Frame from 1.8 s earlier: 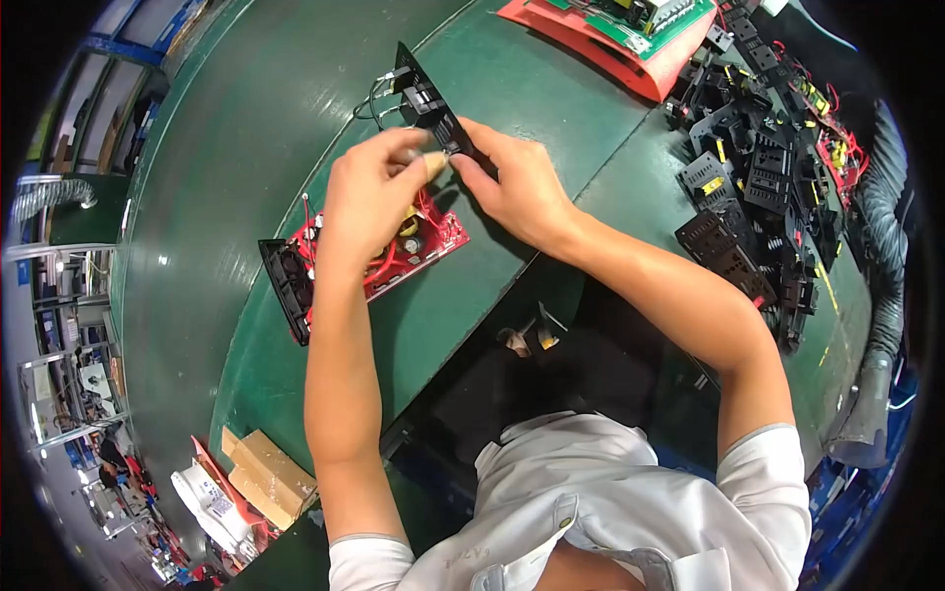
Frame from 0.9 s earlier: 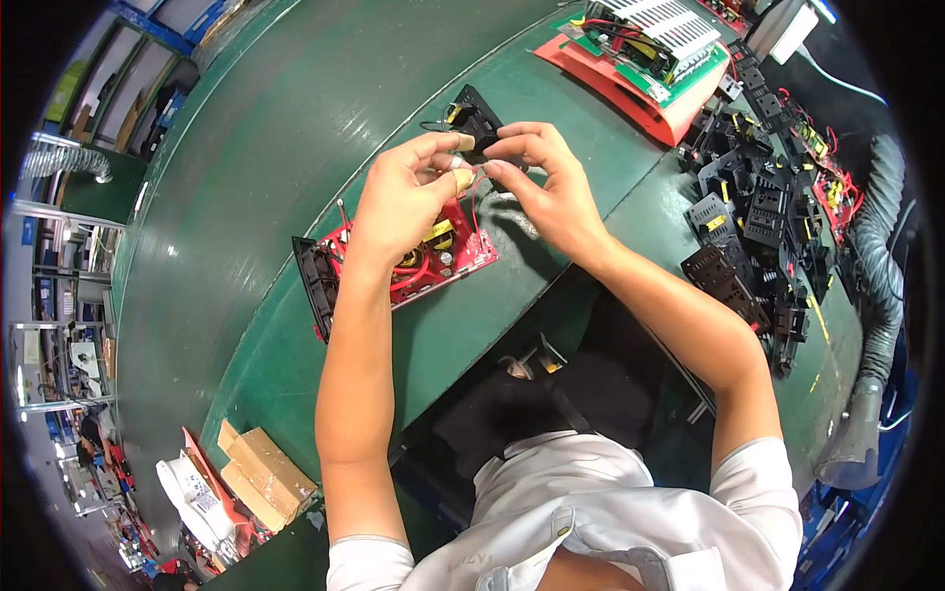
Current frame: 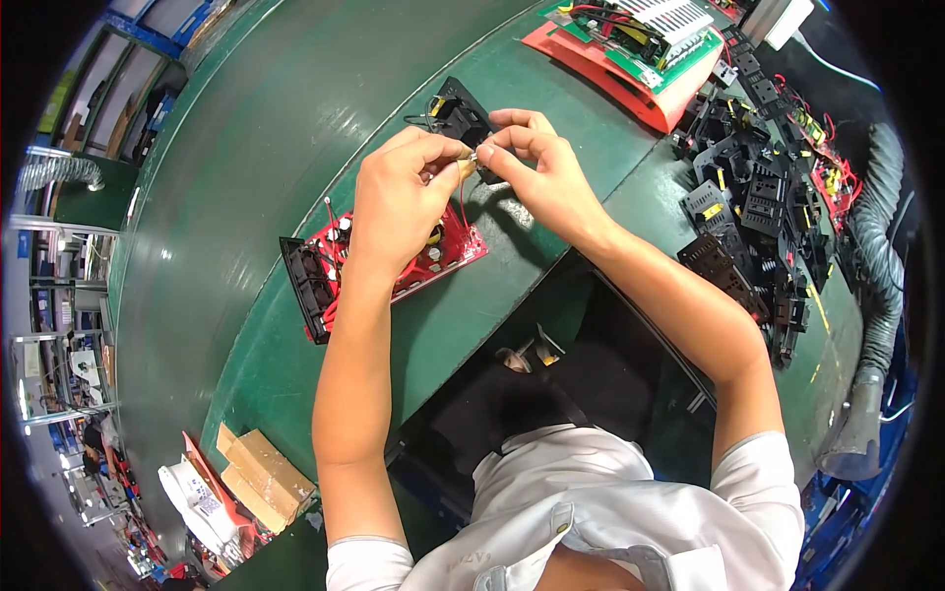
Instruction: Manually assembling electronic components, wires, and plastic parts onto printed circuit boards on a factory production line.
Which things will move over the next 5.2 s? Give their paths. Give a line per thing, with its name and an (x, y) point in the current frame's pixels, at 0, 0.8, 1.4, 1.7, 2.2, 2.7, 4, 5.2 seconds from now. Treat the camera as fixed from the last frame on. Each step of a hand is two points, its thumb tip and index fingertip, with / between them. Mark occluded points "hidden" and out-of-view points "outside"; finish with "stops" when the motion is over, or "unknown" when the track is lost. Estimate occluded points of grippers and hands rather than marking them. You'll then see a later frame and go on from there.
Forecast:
red circuit board with wires: (402, 260) (402, 260) (402, 260) (402, 260) (402, 260) (402, 260) (402, 260) (315, 215)
black plastic end panel: (464, 121) (464, 121) (459, 118) (458, 113) (458, 114) (476, 127) (519, 118) (427, 143)
left hand: (459, 165)/(462, 150) (461, 163)/(461, 149) (450, 169)/(447, 153) (454, 175)/(452, 160) (465, 174)/(462, 164) (422, 174)/(406, 149) (381, 216)/(380, 201) (256, 241)/(244, 209)
right hand: (481, 154)/(482, 154) (478, 155)/(481, 154) (486, 171)/(483, 131) (489, 165)/(480, 125) (484, 175)/(479, 129) (497, 167)/(496, 137) (548, 145)/(546, 136) (500, 155)/(502, 132)

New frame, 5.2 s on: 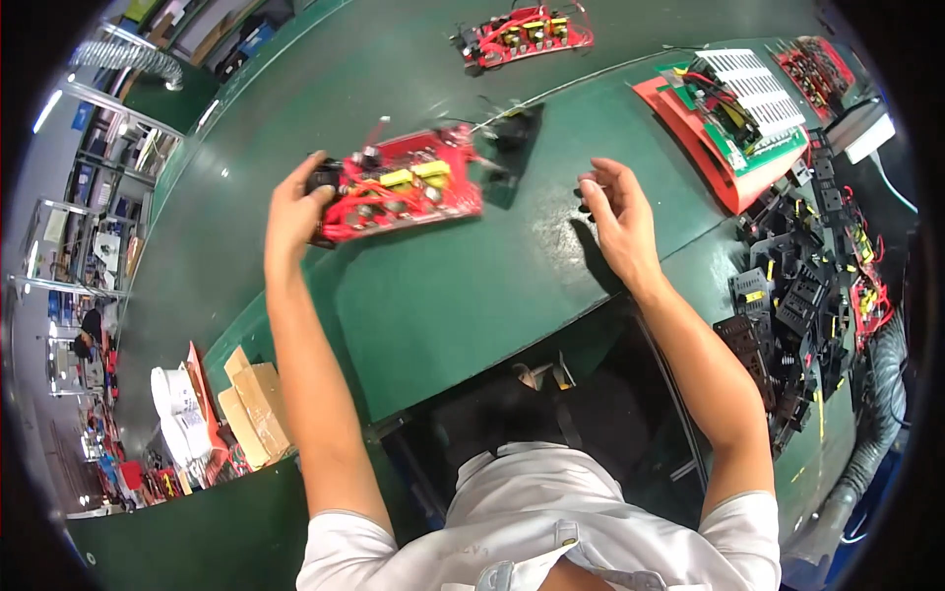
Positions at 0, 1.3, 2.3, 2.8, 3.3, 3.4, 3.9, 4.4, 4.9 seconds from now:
red circuit board with wires: (399, 185) (225, 292) stops
black plastic end panel: (511, 151) (251, 215) stops
red circuit board with wires: (526, 37) (484, 136) (490, 228) stops
black plastic end panel: hidden hidden hidden (864, 206) (579, 181) (587, 193) (638, 147) (630, 133) (627, 134)
left hand: (328, 191)/(324, 158) (379, 141)/(383, 111) (464, 169)/(479, 110) (594, 173)/(572, 102) (572, 136)/(575, 85) (585, 161)/(591, 79) (529, 165)/(528, 124) (428, 142)/(440, 114) (506, 183)/(515, 127)
right hand: (582, 185)/(589, 164) (563, 201)/(570, 173) (791, 264)/(805, 220) (883, 232)/(882, 214) (623, 292)/(655, 208) (619, 251)/(673, 132) (631, 138)/(623, 124) (607, 148)/(618, 132) (604, 148)/(615, 131)

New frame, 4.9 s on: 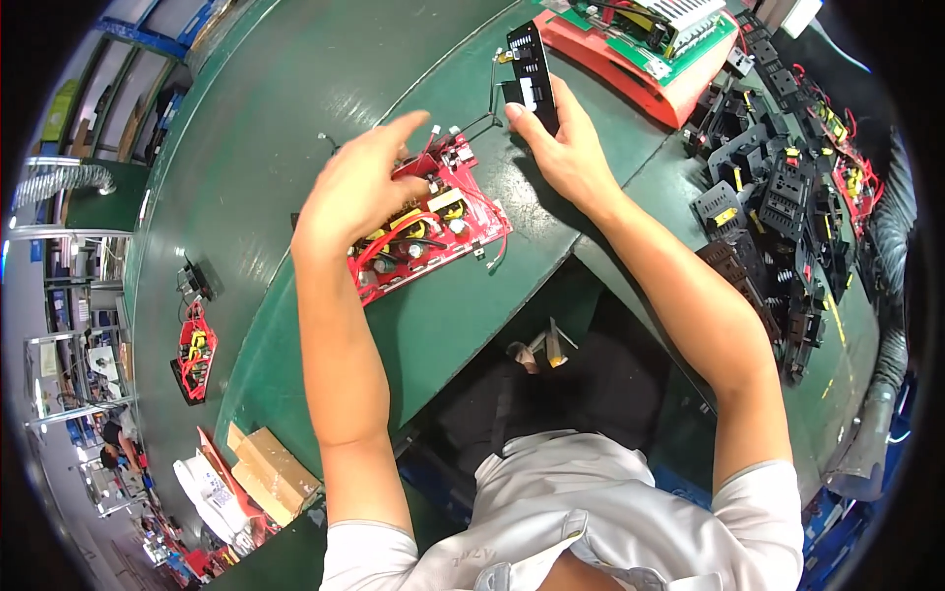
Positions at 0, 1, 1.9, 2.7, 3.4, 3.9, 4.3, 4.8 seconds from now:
black plastic end panel: (532, 81) (516, 83) (508, 95) (497, 98) (484, 109) (485, 108) (484, 111) (481, 121)
left hand: (415, 181)/(408, 118) (439, 97)/(439, 81) (463, 104)/(462, 93) (403, 62)/(408, 55) (440, 111)/(439, 105) (435, 106)/(430, 95) (438, 112)/(434, 105) (438, 119)/(435, 112)
right hand: (508, 106)/(519, 82) (513, 97)/(504, 70) (492, 119)/(497, 71) (493, 126)/(490, 77) (488, 128)/(471, 94) (481, 131)/(467, 95) (478, 134)/(460, 108) (480, 138)/(459, 120)

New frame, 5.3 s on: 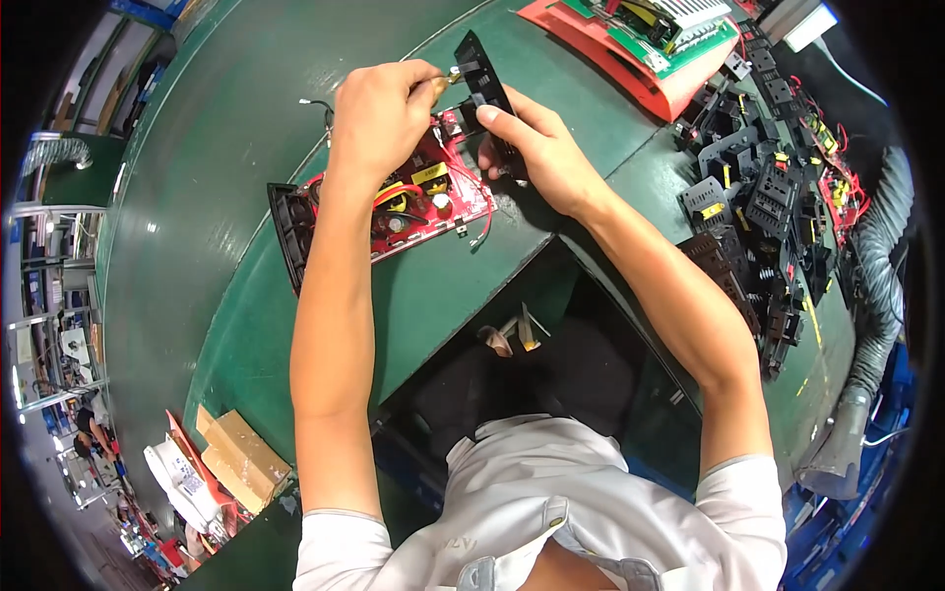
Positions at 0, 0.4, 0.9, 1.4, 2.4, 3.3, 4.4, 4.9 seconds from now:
black plastic end panel: (487, 98) (517, 91) (520, 91) (521, 91) (590, 81) (582, 101) (511, 96) (497, 93)
left hand: (436, 78)/(435, 71) (327, 82)/(318, 62) (400, 122)/(384, 77) (344, 116)/(359, 46) (459, 62)/(451, 53) (483, 84)/(481, 84) (424, 111)/(422, 100) (453, 122)/(458, 106)
right hand: (482, 108)/(464, 107) (514, 83)/(496, 90) (519, 86)/(500, 90) (522, 85)/(502, 89) (600, 67)/(569, 66) (591, 75)/(560, 80) (515, 93)/(497, 96) (496, 91)/(470, 87)

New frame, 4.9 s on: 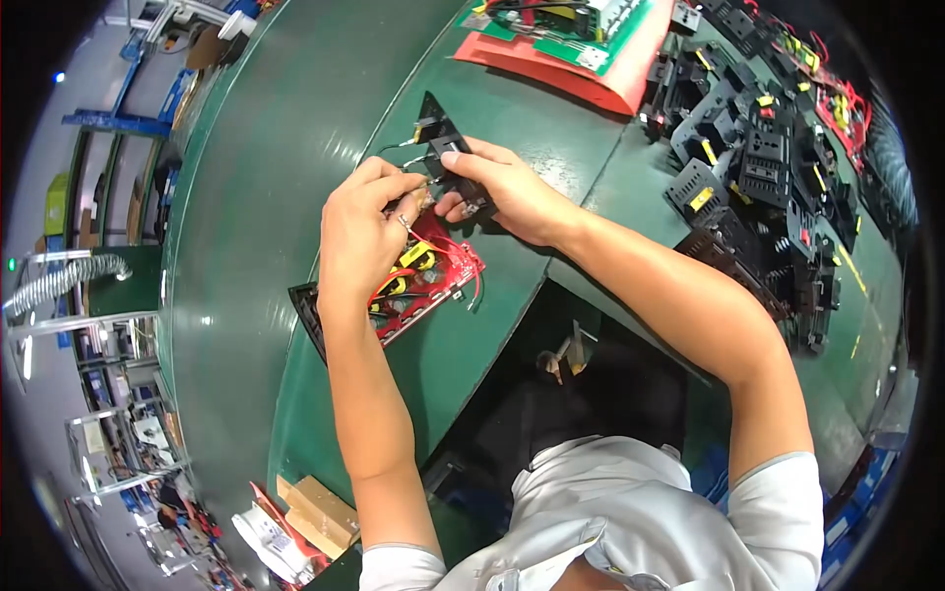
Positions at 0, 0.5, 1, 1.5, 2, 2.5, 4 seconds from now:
black plastic end panel: (450, 152) (449, 139) (442, 151) (450, 153) (451, 151) (436, 157) (408, 190)
left hand: (418, 196)/(418, 179) (420, 181)/(424, 173) (371, 229)/(368, 190) (384, 225)/(388, 203) (393, 216)/(386, 195) (365, 152)/(363, 136) (364, 189)/(364, 173)
right hand: (445, 154)/(426, 154) (439, 151)/(423, 140) (445, 161)/(432, 160) (459, 149)/(442, 147) (457, 147)/(440, 143) (440, 173)/(437, 122) (409, 209)/(394, 140)

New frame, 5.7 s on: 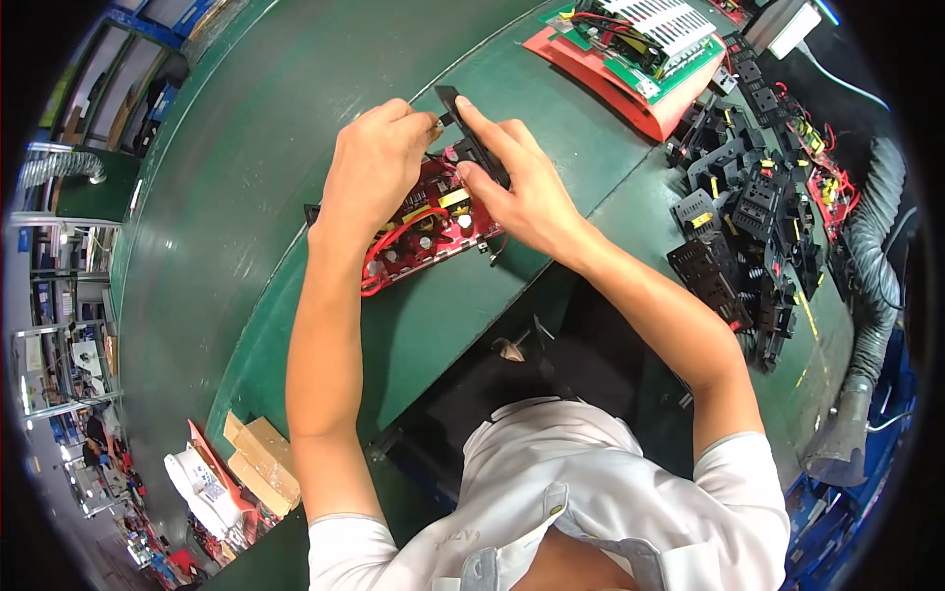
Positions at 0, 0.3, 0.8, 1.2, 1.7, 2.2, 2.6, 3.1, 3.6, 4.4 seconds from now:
black plastic end panel: (472, 140) (488, 129) (496, 118) (505, 123) (505, 123) (505, 123) (505, 123) (505, 123) (518, 139) (509, 124)
left hand: (425, 132)/(426, 122) (439, 125)/(436, 116) (437, 116)/(430, 96) (496, 196)/(501, 166) (527, 174)/(537, 142) (517, 189)/(516, 166) (537, 189)/(538, 164) (546, 188)/(544, 174) (494, 164)/(494, 147) (492, 169)/(495, 158)
right hand: (462, 170)/(464, 102) (473, 162)/(477, 95) (486, 149)/(492, 90) (544, 232)/(537, 212) (527, 206)/(531, 196) (564, 163)/(567, 151) (565, 174)/(554, 164) (556, 181)/(560, 156) (524, 182)/(539, 144) (529, 163)/(526, 136)

